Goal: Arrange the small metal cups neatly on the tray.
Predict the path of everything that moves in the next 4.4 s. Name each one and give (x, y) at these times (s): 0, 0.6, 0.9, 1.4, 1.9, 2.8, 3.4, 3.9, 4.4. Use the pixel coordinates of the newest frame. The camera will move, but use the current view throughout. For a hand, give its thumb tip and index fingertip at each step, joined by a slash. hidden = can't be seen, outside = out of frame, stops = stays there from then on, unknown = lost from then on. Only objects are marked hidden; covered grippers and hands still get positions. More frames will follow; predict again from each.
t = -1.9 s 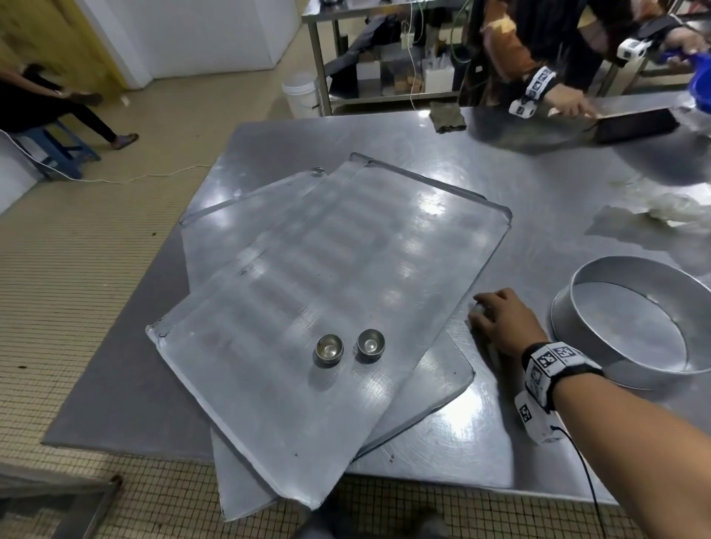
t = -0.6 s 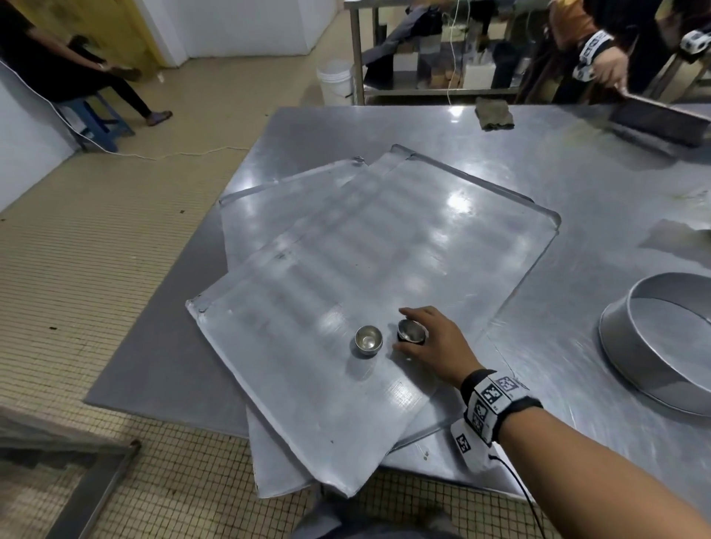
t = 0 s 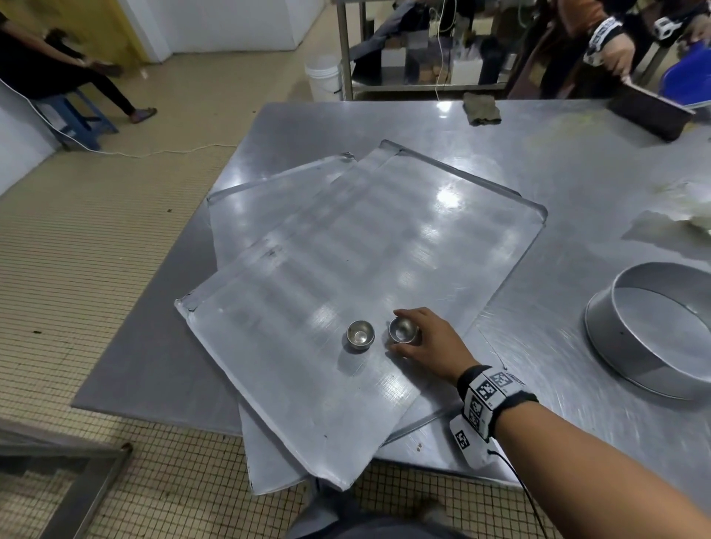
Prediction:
small metal cup: (360, 335) (360, 335) (361, 334) (364, 333) (385, 324) (589, 401) (621, 423) (642, 431) (665, 431)
small metal cup: hidden hidden (402, 328) (402, 331) (423, 335) (663, 424) (676, 433) (701, 443) outside

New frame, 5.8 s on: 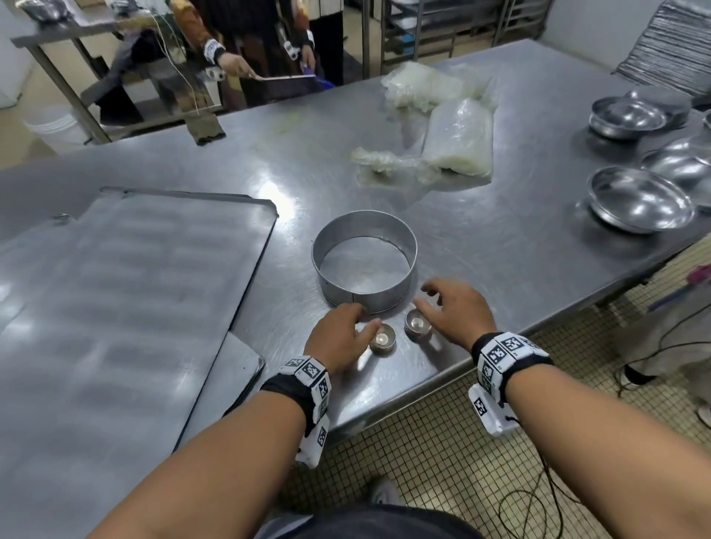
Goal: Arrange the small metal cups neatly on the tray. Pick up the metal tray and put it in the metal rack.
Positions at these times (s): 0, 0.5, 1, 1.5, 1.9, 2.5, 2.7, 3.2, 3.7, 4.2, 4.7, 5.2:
flat metal tray: (106, 350) (106, 350) (106, 350) (109, 364) (114, 361) (113, 356) (115, 356) (87, 355) (85, 348) (79, 347) (80, 347) (68, 350)
left hand: (377, 319)/(367, 319) (232, 329)/(226, 336) (15, 420)/(5, 407) outside outside outside (1, 379)/outside outside outside outside outside outside
right hand: (415, 298)/(420, 290) (257, 319)/(268, 309) (143, 380)/(168, 345) (143, 390)/(179, 356) (164, 378)/(203, 342) (166, 379)/(208, 373) (163, 378)/(204, 374) (136, 380)/(185, 359) (135, 372)/(169, 365) (139, 373)/(153, 377) (134, 391)/(176, 381) (127, 401)/(176, 391)

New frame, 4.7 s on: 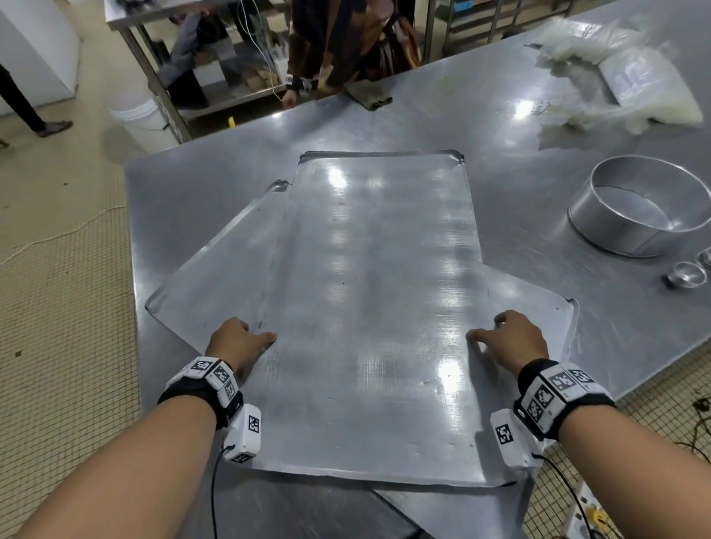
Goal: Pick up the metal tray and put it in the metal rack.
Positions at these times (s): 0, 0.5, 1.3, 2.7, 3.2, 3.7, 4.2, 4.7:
flat metal tray: (375, 298) (373, 301) (383, 309) (450, 348) (468, 351) (474, 325) (314, 335) (186, 475)
left hand: (274, 336)/(251, 336) (276, 352)/(253, 345) (281, 370)/(250, 341) (354, 444)/(308, 411) (360, 443)/(330, 402) (364, 452)/(320, 405) outside/(111, 517) outside
right hand: (470, 332)/(494, 324) (473, 339)/(499, 332) (495, 358)/(497, 354) (574, 371)/(567, 337) (596, 366)/(587, 345) (610, 327)/(604, 307) (481, 294)/(468, 263) (372, 318)/(366, 292)

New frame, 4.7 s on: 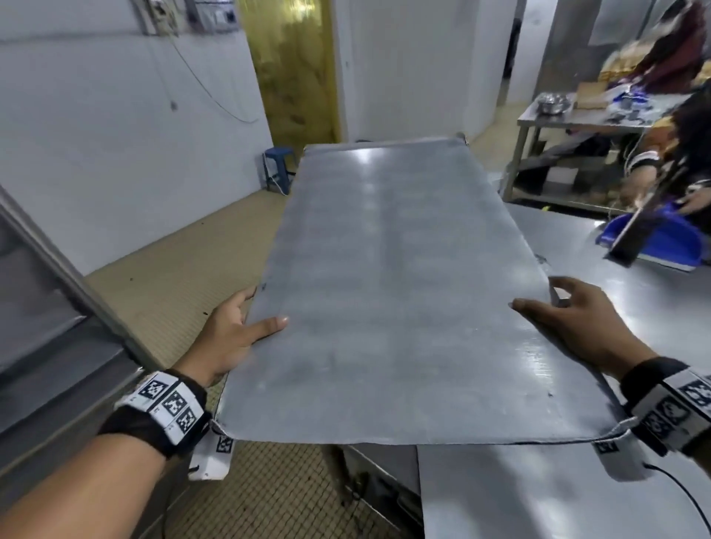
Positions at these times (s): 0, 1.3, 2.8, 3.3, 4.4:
flat metal tray: (400, 269) outside outside outside outside
left hand: (287, 318)/(275, 286) outside outside outside outside
right hand: (515, 303)/(524, 293) (293, 483)/(308, 434) outside/(11, 474) outside/(25, 393) outside/(3, 319)

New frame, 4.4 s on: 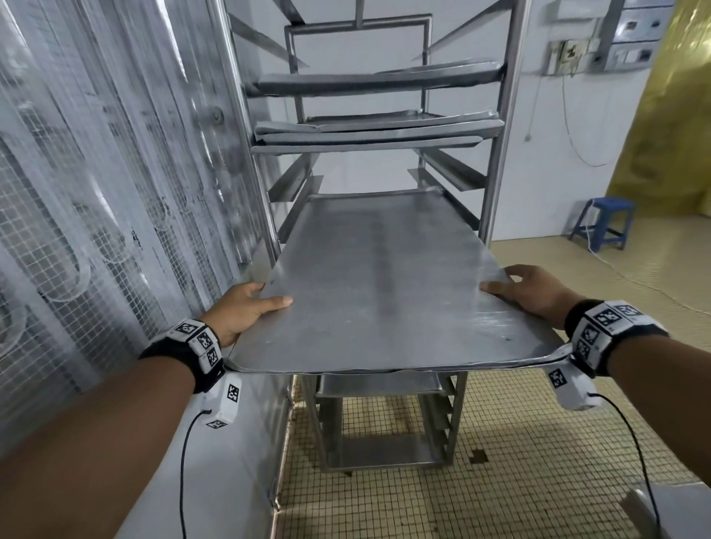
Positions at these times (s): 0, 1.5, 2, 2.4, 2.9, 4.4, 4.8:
flat metal tray: (383, 267) (389, 255) (388, 236) (386, 227) (370, 207) (367, 192) (366, 190)
left hand: (293, 299)/(289, 294) (287, 356)/(272, 285) (310, 312)/(286, 277) (319, 298)/(297, 281) (318, 266)/(303, 251) (324, 241)/(309, 230) (370, 234)/(361, 236)
right hand: (481, 284)/(494, 282) (502, 333)/(510, 286) (476, 297)/(483, 265) (467, 284)/(473, 268) (446, 255)/(459, 249) (434, 230)/(446, 225) (457, 232)/(468, 229)

